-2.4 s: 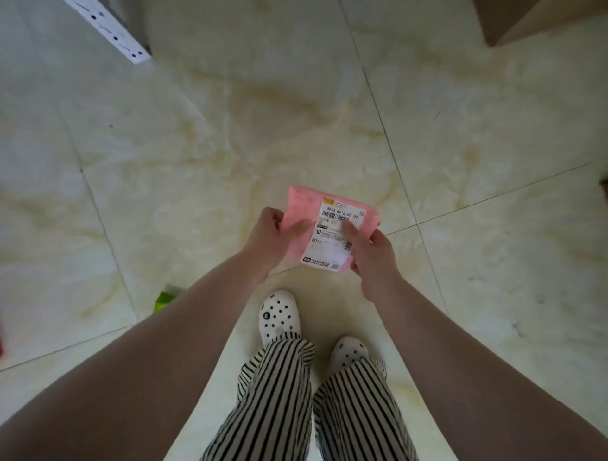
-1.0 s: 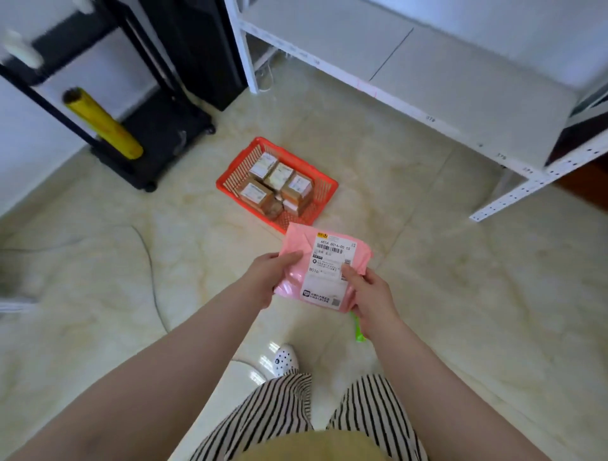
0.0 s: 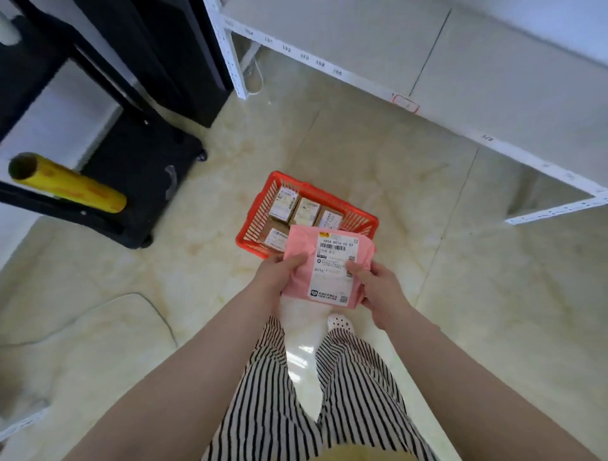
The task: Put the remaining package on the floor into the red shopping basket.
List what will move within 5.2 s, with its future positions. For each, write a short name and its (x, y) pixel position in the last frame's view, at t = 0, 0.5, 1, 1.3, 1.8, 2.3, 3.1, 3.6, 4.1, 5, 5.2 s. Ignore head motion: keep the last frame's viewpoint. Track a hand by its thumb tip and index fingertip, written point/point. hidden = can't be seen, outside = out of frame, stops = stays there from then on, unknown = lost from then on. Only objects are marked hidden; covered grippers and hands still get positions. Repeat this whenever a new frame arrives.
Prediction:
pink mailer package: (328, 266) (320, 257) (315, 256) stops
left hand: (308, 256)/(301, 259) (308, 248)/(303, 247) (304, 249)/(295, 240) (304, 245)/(305, 217) (306, 246)/(307, 217) (306, 249)/(307, 217) (304, 250)/(306, 218) (307, 247)/(307, 217) (318, 240)/(317, 215) (412, 326)/(409, 324) (450, 353)/(439, 342)
right hand: (349, 265)/(349, 260) (332, 259)/(333, 256) (322, 257)/(324, 259) (319, 255)/(322, 257) (317, 252)/(322, 257) (316, 252)/(321, 258) (311, 255)/(317, 260) (312, 254)/(320, 258) (322, 249)/(331, 251) (449, 366)/(446, 364) (488, 400)/(480, 399)

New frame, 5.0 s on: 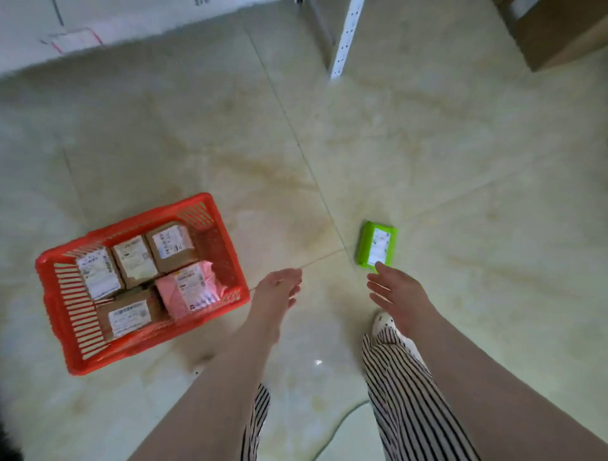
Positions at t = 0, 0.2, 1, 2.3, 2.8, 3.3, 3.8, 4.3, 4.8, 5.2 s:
green mailer package: (377, 246) (377, 246) (377, 249) (388, 226) (264, 296) (165, 314) (196, 283) (193, 261) (209, 276) (204, 279)
left hand: (301, 274)/(299, 274) (364, 256)/(350, 253) (376, 244)/(364, 244) (371, 229)/(344, 227) (230, 321)/(227, 316) (115, 347)/(117, 342) (159, 302)/(159, 299) (170, 283)/(166, 277) (186, 297)/(181, 291) (188, 297)/(162, 281)
right hand: (375, 270)/(373, 268) (436, 258)/(432, 262) (393, 250)/(393, 256) (421, 238)/(423, 227) (281, 300)/(283, 287) (171, 318)/(176, 306) (199, 287)/(202, 279) (200, 267)/(198, 262) (218, 290)/(219, 281) (206, 286)/(207, 279)

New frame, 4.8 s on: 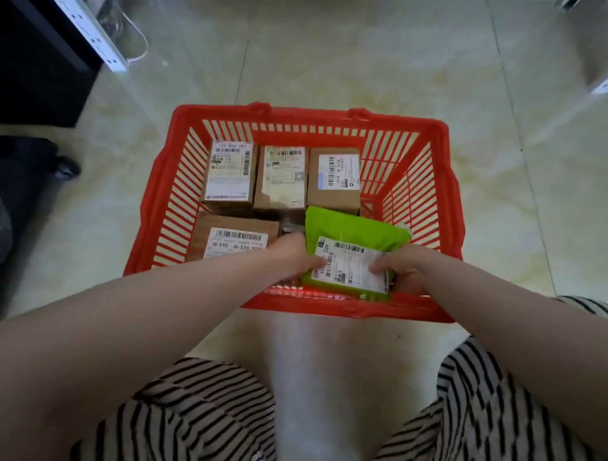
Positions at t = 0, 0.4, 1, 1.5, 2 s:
left hand: (328, 262)/(318, 251) (325, 264)/(296, 225) (330, 277)/(307, 241) (330, 274)/(321, 260) (327, 265)/(313, 257)
right hand: (368, 279)/(367, 269) (358, 262)/(356, 255) (362, 257)/(370, 260) (359, 257)/(370, 263) (356, 249)/(361, 257)

